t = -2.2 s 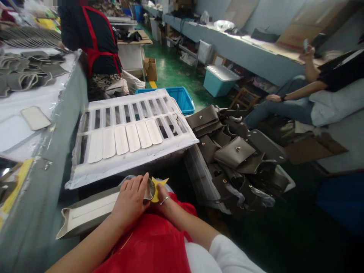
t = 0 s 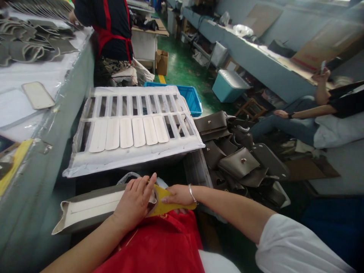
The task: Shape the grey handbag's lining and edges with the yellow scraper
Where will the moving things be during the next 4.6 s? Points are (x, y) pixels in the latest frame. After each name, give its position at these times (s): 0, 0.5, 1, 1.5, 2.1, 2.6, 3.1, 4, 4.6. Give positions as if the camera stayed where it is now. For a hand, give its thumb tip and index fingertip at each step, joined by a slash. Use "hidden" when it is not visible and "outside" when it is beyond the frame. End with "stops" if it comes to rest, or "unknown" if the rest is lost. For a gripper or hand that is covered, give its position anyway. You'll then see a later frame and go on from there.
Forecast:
grey handbag with white lining: (104, 208) (101, 209) (100, 207) (99, 205) (99, 206) (102, 203) (97, 204) (91, 212) (97, 209)
yellow scraper: (165, 202) (166, 206) (166, 204) (163, 203) (160, 204) (160, 199) (158, 193) (160, 174) (169, 171)
left hand: (148, 198)/(156, 175) (153, 222)/(155, 180) (154, 215)/(155, 180) (153, 214)/(155, 180) (153, 214)/(153, 180) (153, 208)/(157, 180) (154, 204)/(154, 177) (149, 205)/(148, 181) (148, 205)/(147, 180)
right hand: (161, 201)/(167, 206) (162, 203)/(167, 212) (162, 201)/(166, 211) (158, 200)/(162, 212) (158, 200)/(156, 207) (159, 196)/(153, 203) (155, 192)/(156, 200) (153, 176)/(151, 175) (158, 173)/(156, 171)

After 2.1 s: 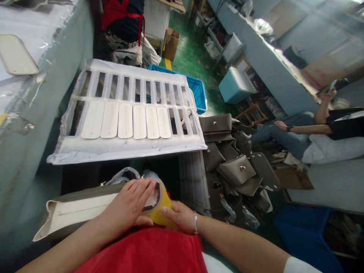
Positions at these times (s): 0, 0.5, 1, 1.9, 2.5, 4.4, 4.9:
grey handbag with white lining: (93, 212) (96, 208) (90, 211) (84, 220) (91, 216) hidden (107, 207)
yellow scraper: (163, 212) (163, 206) (160, 199) (168, 183) (179, 180) (54, 199) (61, 201)
left hand: (153, 222)/(156, 184) (154, 215)/(161, 185) (156, 212)/(159, 182) (150, 212)/(151, 185) (149, 211)/(150, 184) unknown
right hand: (161, 209)/(156, 214) (164, 205)/(154, 208) (158, 198)/(158, 207) (161, 187)/(157, 182) (167, 182)/(163, 176) outside/(39, 199) (19, 206)/(59, 194)

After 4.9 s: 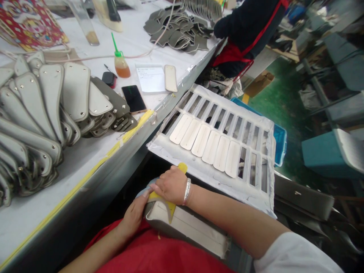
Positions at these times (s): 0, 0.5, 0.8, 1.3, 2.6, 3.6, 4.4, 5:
grey handbag with white lining: (187, 228) (186, 220) (187, 217) (184, 216) (183, 224) (185, 239) (180, 241) (188, 219)
yellow scraper: (166, 199) (173, 203) (176, 201) (174, 192) (201, 220) outside outside (167, 261)
left hand: (149, 206)/(154, 194) (158, 194)/(164, 184) (164, 191)/(168, 181) (156, 190)/(162, 182) (158, 188)/(167, 186) (153, 195)/(166, 203) (138, 217)/(157, 197) (150, 205)/(147, 206)
right hand: (150, 187)/(162, 189) (158, 186)/(168, 190) (164, 184)/(174, 190) (153, 183)/(166, 181) (190, 196)/(198, 207) outside outside (167, 265)/(168, 265)

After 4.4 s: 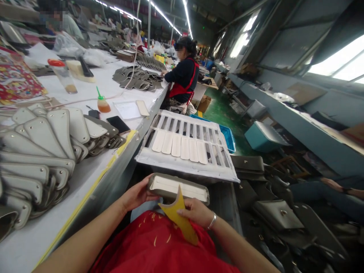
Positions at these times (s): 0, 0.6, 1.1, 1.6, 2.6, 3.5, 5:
grey handbag with white lining: (177, 188) (181, 186) (178, 187) (180, 186) (175, 186) (179, 185) (180, 180)
yellow scraper: (179, 215) (174, 207) (159, 205) (161, 204) (185, 198) (153, 203) (146, 197)
left hand: (150, 180)/(157, 174) (152, 188)/(151, 188) (149, 189)/(153, 180) (157, 164)/(164, 168) (160, 193)/(154, 170) (140, 168)/(158, 168) (152, 165)/(162, 167)
right hand: (178, 212)/(174, 213) (175, 207)/(176, 212) (159, 203)/(157, 207) (162, 204)/(157, 205) (187, 193)/(186, 202) (153, 198)/(152, 204) (151, 190)/(143, 201)

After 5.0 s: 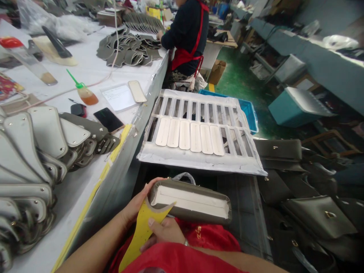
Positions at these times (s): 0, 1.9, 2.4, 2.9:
grey handbag with white lining: (189, 202) (191, 203) (197, 205) (193, 207)
yellow scraper: (143, 227) (156, 227) (162, 221) hidden
left hand: (148, 181)/(163, 179) (166, 188)/(164, 179) (181, 188)/(176, 175) (147, 176)/(158, 174)
right hand: (149, 220)/(141, 227) (157, 216)/(155, 224) (160, 216)/(161, 226) unknown

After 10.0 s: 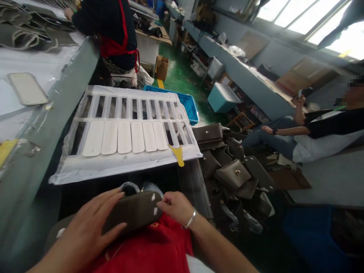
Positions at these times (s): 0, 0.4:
grey handbag with white lining: (130, 193) (115, 201)
left hand: (122, 222)/(122, 195) (147, 220)/(152, 196)

